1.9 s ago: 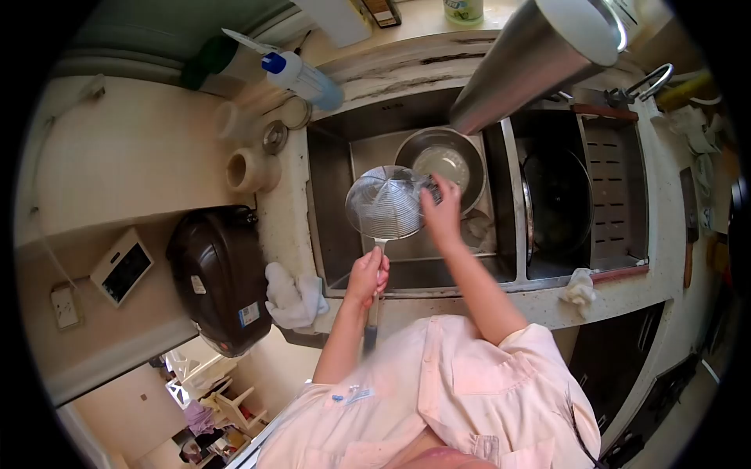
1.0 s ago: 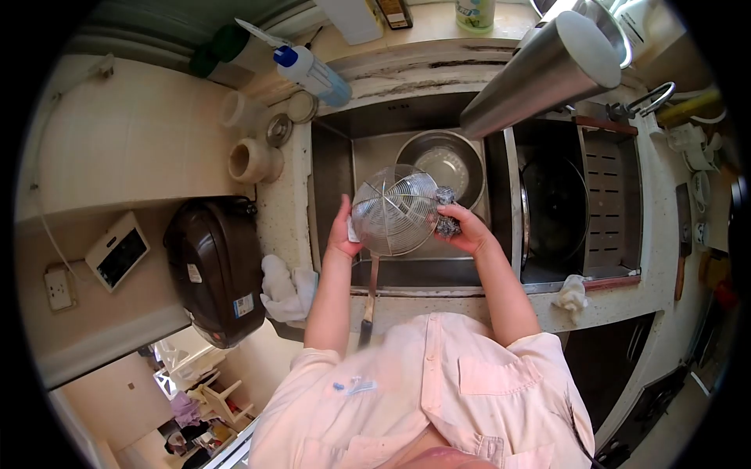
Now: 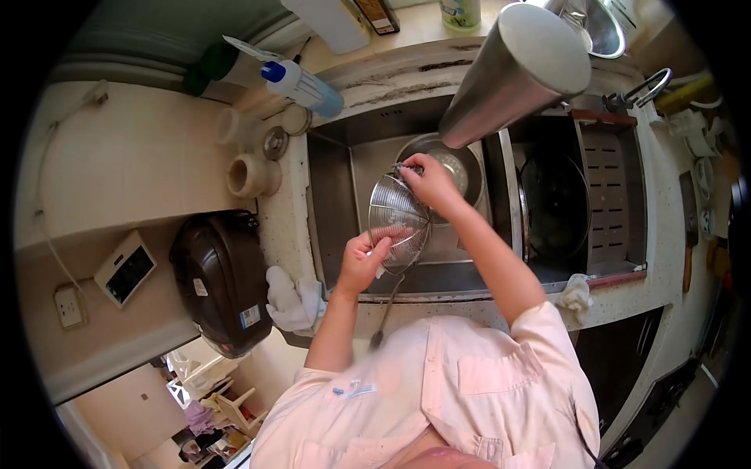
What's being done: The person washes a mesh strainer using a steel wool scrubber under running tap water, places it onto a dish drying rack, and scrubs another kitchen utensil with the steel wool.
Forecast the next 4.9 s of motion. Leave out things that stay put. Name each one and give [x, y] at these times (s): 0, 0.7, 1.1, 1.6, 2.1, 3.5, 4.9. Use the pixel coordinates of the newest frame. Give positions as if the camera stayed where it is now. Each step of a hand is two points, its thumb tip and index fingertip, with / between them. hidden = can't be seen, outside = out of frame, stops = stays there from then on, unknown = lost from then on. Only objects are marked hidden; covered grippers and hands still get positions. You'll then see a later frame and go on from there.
wire mesh strainer with long handle: [398, 219] [398, 221] [396, 220] [396, 219] [383, 201] [396, 219] [374, 212]
steel wool scrubber: [407, 172] [394, 175] [399, 166] [392, 176] hidden [409, 192] [398, 227]
left hand: [390, 239]/[400, 230] [391, 234]/[397, 235] [384, 237]/[395, 229] [389, 227]/[396, 221] [395, 234]/[395, 216] [408, 256]/[412, 250] [389, 242]/[390, 255]
right hand: [402, 173]/[403, 168] [395, 178]/[396, 171] [397, 167]/[399, 168] [393, 177]/[396, 171] [383, 208]/[386, 205] [400, 191]/[404, 183] [394, 231]/[399, 227]

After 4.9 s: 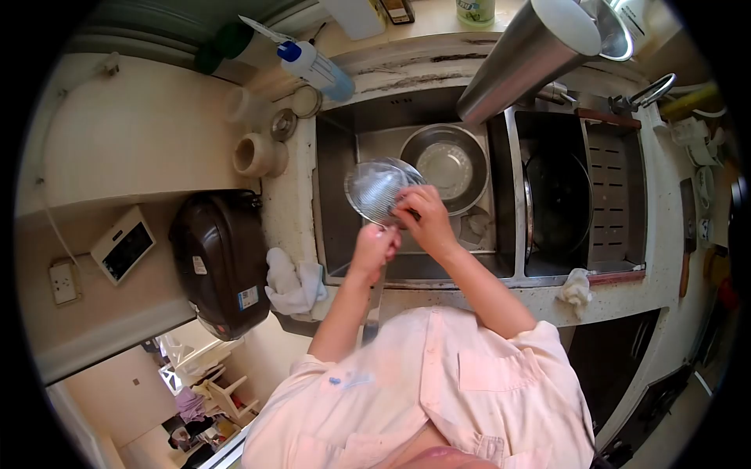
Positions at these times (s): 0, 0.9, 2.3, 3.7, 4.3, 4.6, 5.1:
wire mesh strainer with long handle: [381, 193] [381, 190] [393, 192] [405, 179] [401, 180] [417, 185] [408, 192]
steel wool scrubber: [405, 210] [443, 177] [421, 160] [389, 197] [410, 191] [398, 207] [410, 179]
left hand: [395, 224]/[396, 238] [367, 221]/[370, 244] [395, 240]/[395, 249] [392, 221]/[398, 231] [390, 222]/[393, 235] [403, 224]/[406, 237] [405, 232]/[406, 244]
right hand: [401, 213]/[406, 209] [430, 170]/[435, 170] [417, 149]/[423, 148] [383, 203]/[387, 192] [409, 205]/[408, 198] [390, 213]/[393, 202] [404, 179]/[411, 170]

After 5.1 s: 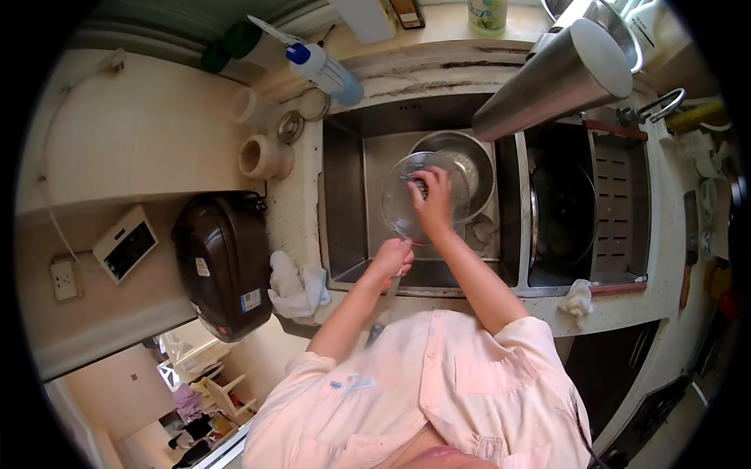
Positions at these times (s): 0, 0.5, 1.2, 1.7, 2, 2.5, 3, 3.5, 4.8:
wire mesh strainer with long handle: [415, 199] [415, 191] [421, 190] [409, 198] [418, 191] [417, 188] [402, 185] [408, 175] [405, 169]
steel wool scrubber: [418, 186] [408, 207] [387, 193] [406, 163] [413, 213] [406, 210] [410, 216] [392, 203] [426, 180]
left hand: [411, 239]/[411, 252] [404, 237]/[411, 248] [409, 233]/[415, 246] [397, 236]/[404, 247] [399, 229]/[408, 238] [402, 226]/[411, 235] [391, 225]/[398, 235] [395, 215]/[403, 224] [393, 209]/[402, 218]
right hand: [412, 186]/[418, 178] [411, 211]/[408, 207] [383, 197]/[386, 189] [412, 185]/[406, 178] [411, 216]/[415, 208] [403, 210]/[407, 198] [411, 212]/[412, 208] [389, 208]/[392, 202] [418, 168]/[424, 165]

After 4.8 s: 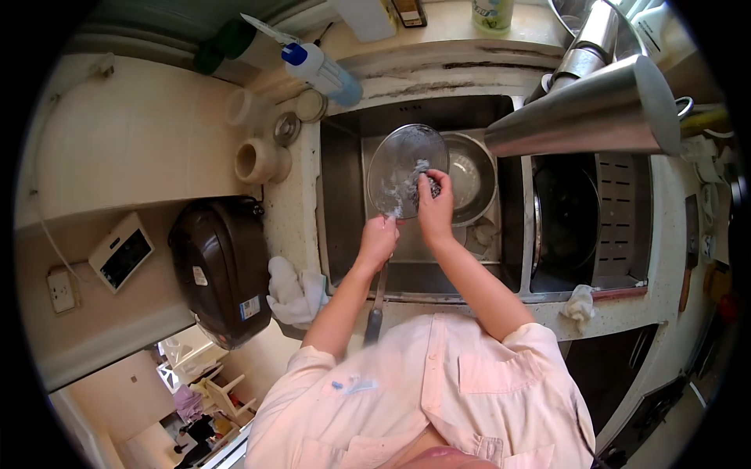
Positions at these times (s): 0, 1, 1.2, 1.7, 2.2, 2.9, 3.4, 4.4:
wire mesh strainer with long handle: [406, 174] [429, 180] [444, 177] [449, 176] [444, 177] [425, 170] [433, 169] [422, 161]
steel wool scrubber: [427, 185] [470, 169] [458, 175] [435, 173] [458, 176] [452, 178] [470, 172] [459, 182]
left hand: [394, 215]/[403, 224] [418, 210]/[424, 216] [440, 206]/[445, 213] [443, 208]/[443, 213] [434, 207]/[438, 210] [396, 193]/[397, 188] [400, 194]/[400, 193] [389, 193]/[381, 184]
right hand: [419, 174]/[425, 170] [463, 180]/[464, 168] [455, 185]/[453, 174] [437, 178]/[437, 172] [452, 182]/[456, 173] [449, 185]/[451, 175] [465, 180]/[468, 166] [458, 185]/[457, 173]

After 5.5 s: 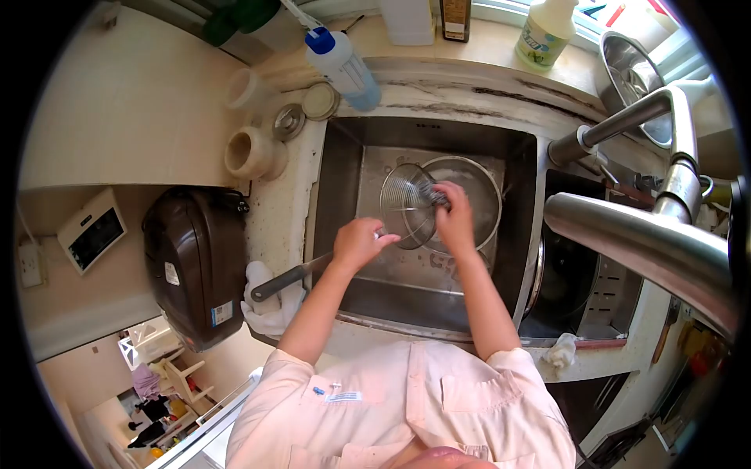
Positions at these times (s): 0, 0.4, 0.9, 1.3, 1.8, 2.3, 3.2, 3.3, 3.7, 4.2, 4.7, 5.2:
wire mesh strainer with long handle: [408, 205] [408, 206] [459, 212] [466, 216] [470, 213] [465, 214] [472, 174] [455, 181] [441, 174] [450, 169] [469, 264] [490, 240]
steel wool scrubber: [435, 196] [466, 194] [450, 240] hidden hidden hidden hidden hidden hidden hidden hidden hidden
left hand: [398, 239]/[374, 238] [394, 246]/[372, 243] [437, 215]/[435, 235] [446, 211]/[453, 223] [449, 212]/[457, 223] [444, 217]/[451, 230] [460, 227]/[460, 214] [447, 220]/[456, 214] [470, 206]/[474, 200] [483, 200]/[486, 193] [443, 230]/[453, 211] [472, 180]/[465, 179]
right hand: [442, 207]/[439, 189] [462, 199]/[464, 185] [600, 163]/[615, 166] [604, 163]/[599, 163] [604, 165]/[601, 155] [610, 172]/[606, 169] [444, 212]/[448, 202] [471, 233]/[489, 212] [484, 307]/[488, 291] [526, 304]/[518, 300] [571, 378]/[561, 390] [579, 392]/[569, 362]

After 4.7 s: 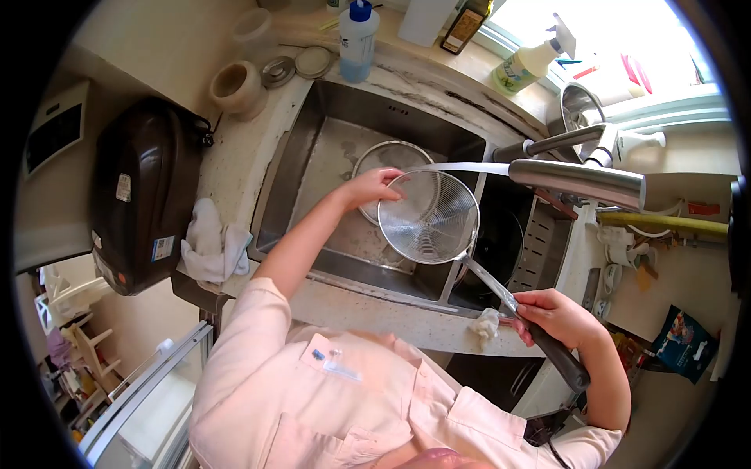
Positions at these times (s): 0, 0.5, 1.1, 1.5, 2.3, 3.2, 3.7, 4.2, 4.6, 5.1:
wire mesh strainer with long handle: [428, 217] [450, 200] [428, 150] [428, 132] [414, 164] [413, 169] [414, 151] [433, 159] [379, 110] [325, 132]
left hand: [401, 193]/[410, 181] [434, 157]/[427, 157] [397, 164]/[400, 169] [389, 147]/[390, 143] [386, 162]/[397, 178] [402, 174]/[409, 182] [387, 154]/[402, 162] [420, 179]/[429, 187] [422, 155]/[438, 164] [376, 152]/[394, 156]
right hand: [520, 308]/[511, 320] [530, 314]/[516, 294] [491, 247]/[488, 253] [474, 235]/[476, 256] [476, 211]/[464, 208] [428, 161]/[428, 145] [434, 217]/[456, 192] [475, 266]/[470, 267] [454, 210]/[450, 225] [521, 176]/[528, 177]

